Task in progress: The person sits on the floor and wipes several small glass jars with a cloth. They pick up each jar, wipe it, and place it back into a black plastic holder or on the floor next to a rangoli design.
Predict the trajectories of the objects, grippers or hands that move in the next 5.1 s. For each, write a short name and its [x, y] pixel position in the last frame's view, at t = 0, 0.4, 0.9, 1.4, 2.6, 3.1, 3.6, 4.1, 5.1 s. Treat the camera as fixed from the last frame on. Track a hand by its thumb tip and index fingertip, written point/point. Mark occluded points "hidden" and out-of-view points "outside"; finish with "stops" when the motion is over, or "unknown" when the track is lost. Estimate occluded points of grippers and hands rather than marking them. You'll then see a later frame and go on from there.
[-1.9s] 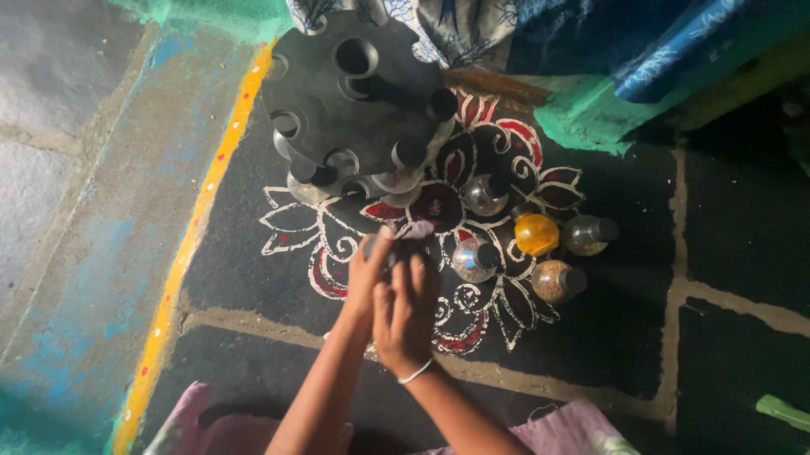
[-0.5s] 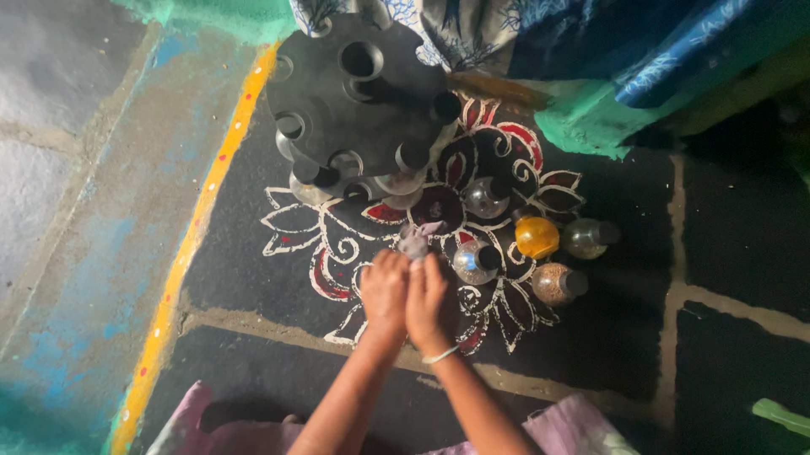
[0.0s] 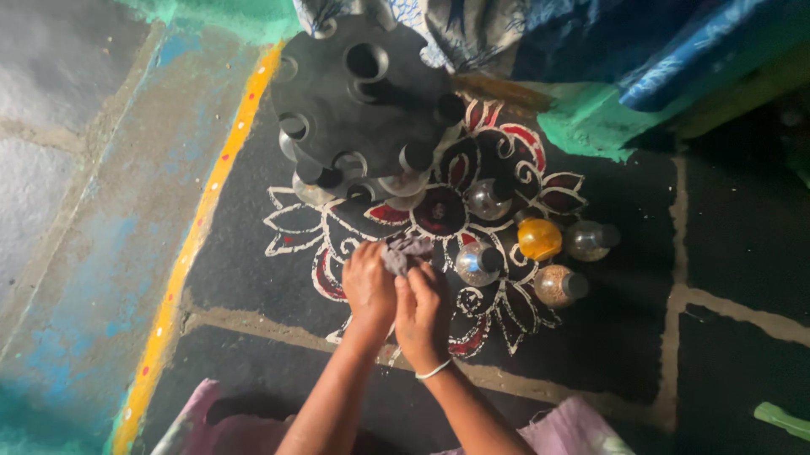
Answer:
grey-mauve cloth: [405, 254] [403, 254] [409, 250] [451, 232] [418, 223] [433, 243] [443, 305] [436, 229] [457, 229]
left hand: [394, 264]/[390, 247] [392, 261]/[390, 247] [410, 266]/[408, 254] [448, 274]/[417, 241] [385, 229]/[398, 235] [362, 240]/[392, 243] [462, 284]/[434, 223] [434, 267]/[422, 230] [409, 238]/[408, 232]
right hand: [402, 275]/[404, 274] [403, 281]/[402, 274] [410, 276]/[413, 276] [463, 237]/[459, 238] [402, 266]/[404, 253] [452, 265]/[430, 256] [462, 251]/[435, 265] [421, 258]/[453, 230] [457, 249]/[462, 240]

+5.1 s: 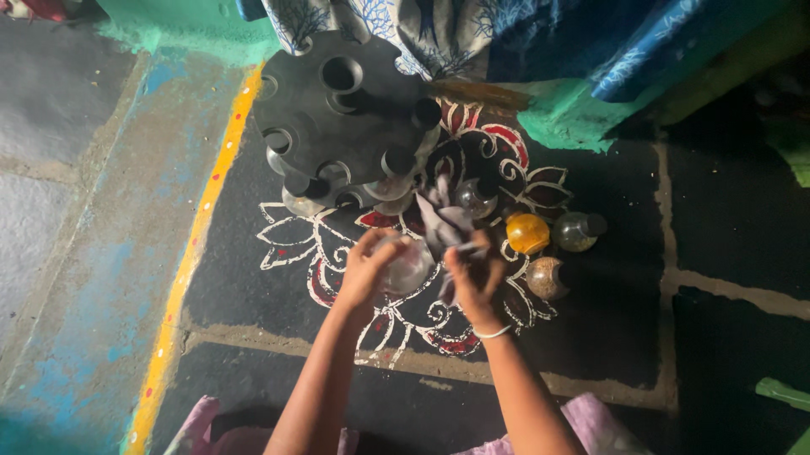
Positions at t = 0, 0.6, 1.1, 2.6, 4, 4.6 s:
grey-mauve cloth: [444, 230] [458, 253] [443, 280] [459, 277] [446, 242] [431, 245]
clear round jar with black lid: [405, 265] [421, 276] [393, 239] [436, 271] [434, 282] [428, 289]
left hand: [400, 242]/[400, 236] [444, 280]/[419, 248] [372, 222]/[375, 210] [434, 256]/[430, 246] [418, 245]/[424, 243] [416, 254]/[422, 253]
right hand: [445, 249]/[451, 240] [444, 256]/[424, 255] [469, 242]/[453, 247] [466, 238]/[441, 236] [459, 219]/[449, 231] [443, 240]/[428, 229]

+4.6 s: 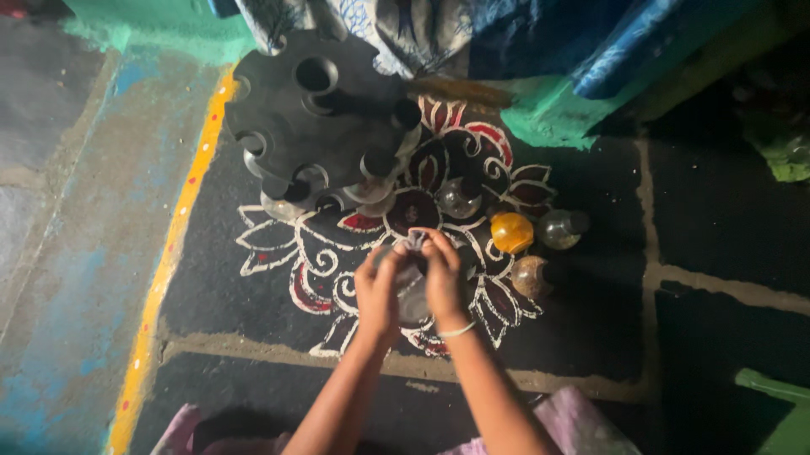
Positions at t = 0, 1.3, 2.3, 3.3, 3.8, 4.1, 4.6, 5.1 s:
grey-mauve cloth: [415, 244] [366, 333] [336, 309] stops
clear round jar with black lid: [413, 288] [353, 252] [365, 247] [332, 200] [321, 201] [306, 197] [294, 199] [307, 199]
black plastic revolving jar holder: [320, 115] [320, 115] [320, 115] [294, 95] [290, 95] [290, 96] [296, 102] [283, 96]
left hand: [399, 253]/[406, 252] [373, 231]/[343, 229] [311, 211]/[321, 223] [321, 202]/[322, 222] [313, 202]/[311, 221] [302, 195]/[304, 213] [305, 195]/[309, 217] [308, 196]/[306, 220]
right hand: [426, 238]/[411, 228] [369, 302]/[390, 267] [358, 277]/[396, 237] [323, 216]/[373, 206] [333, 237]/[369, 209] [332, 231]/[351, 208] [321, 219]/[331, 186] [321, 215]/[346, 192]

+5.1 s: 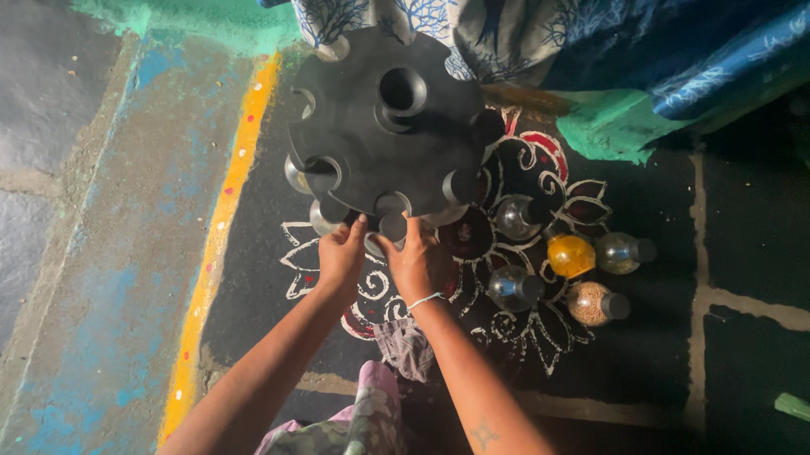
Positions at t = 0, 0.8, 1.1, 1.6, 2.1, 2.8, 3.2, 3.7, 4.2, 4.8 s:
clear round jar with black lid: [387, 234] [384, 235] [384, 235] [384, 235] [384, 235] [384, 235] [384, 235] [384, 235] [384, 235] [371, 252]
black plastic revolving jar holder: [387, 126] [387, 128] [387, 129] [404, 134] [409, 132] [418, 139] [413, 128] [408, 128] [404, 127] [403, 136]
left hand: [362, 216]/[360, 243] [396, 257]/[333, 189] [395, 247]/[363, 211] [377, 249]/[366, 210] [380, 249]/[389, 208] [383, 249]/[387, 213] [322, 202]/[318, 166] [338, 188]/[326, 179] [333, 205]/[336, 208] [353, 206]/[359, 217]
right hand: [377, 238]/[405, 214] [437, 224]/[433, 229] [425, 218]/[426, 231] [411, 228]/[413, 244] [418, 226]/[411, 238] [404, 230]/[402, 243] [392, 261]/[387, 255] [484, 229]/[486, 224] [371, 257]/[386, 219] [391, 270]/[389, 237]

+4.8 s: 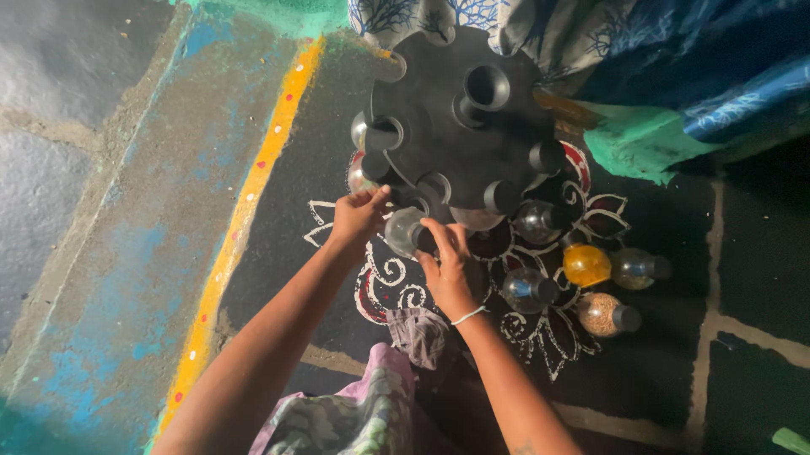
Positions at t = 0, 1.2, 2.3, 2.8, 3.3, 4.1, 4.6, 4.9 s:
clear round jar with black lid: [410, 233] [419, 239] [426, 241] [424, 246] [427, 248] [446, 277] [434, 267] [435, 274]
left hand: [386, 189]/[390, 200] [405, 215]/[410, 232] [406, 213]/[403, 235] [408, 215]/[407, 235] [409, 218]/[408, 240] [438, 256]/[442, 246] [411, 250]/[418, 244] [396, 229]/[406, 245]
right hand: [420, 255]/[423, 222] [420, 240]/[436, 213] [415, 250]/[436, 222] [418, 253]/[439, 224] [428, 257]/[444, 229] [474, 281]/[474, 262] [437, 271]/[443, 259] [418, 286]/[443, 254]

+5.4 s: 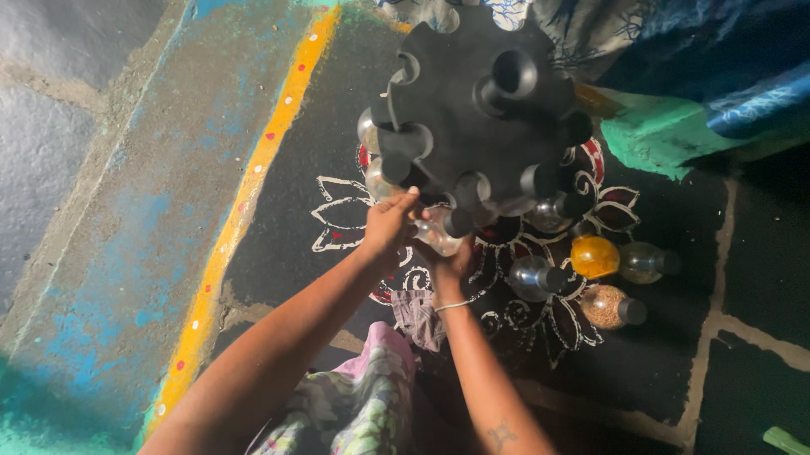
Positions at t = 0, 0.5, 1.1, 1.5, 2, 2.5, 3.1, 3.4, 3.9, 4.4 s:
clear round jar with black lid: [443, 229] [458, 220] [475, 204] [467, 196] [460, 187] [459, 192] [454, 204] [437, 202] [429, 204] [428, 203]
black plastic revolving jar holder: [481, 110] [497, 95] [492, 85] [475, 78] [463, 73] [468, 75] [468, 88] stops
left hand: [412, 190]/[416, 209] [427, 187]/[429, 205] [446, 173]/[451, 193] [440, 176]/[439, 200] [432, 171]/[427, 194] [432, 172]/[425, 195] [428, 192]/[429, 214] [408, 188]/[406, 208] [403, 188]/[403, 208] [387, 199]/[367, 183]
right hand: [467, 225]/[434, 219] [426, 231]/[461, 207] [441, 216]/[465, 201] [434, 197]/[448, 189] [428, 194]/[468, 177] [428, 199]/[471, 181] [426, 217]/[456, 204] [444, 228]/[469, 199] [425, 209]/[448, 187] [426, 235]/[443, 191]

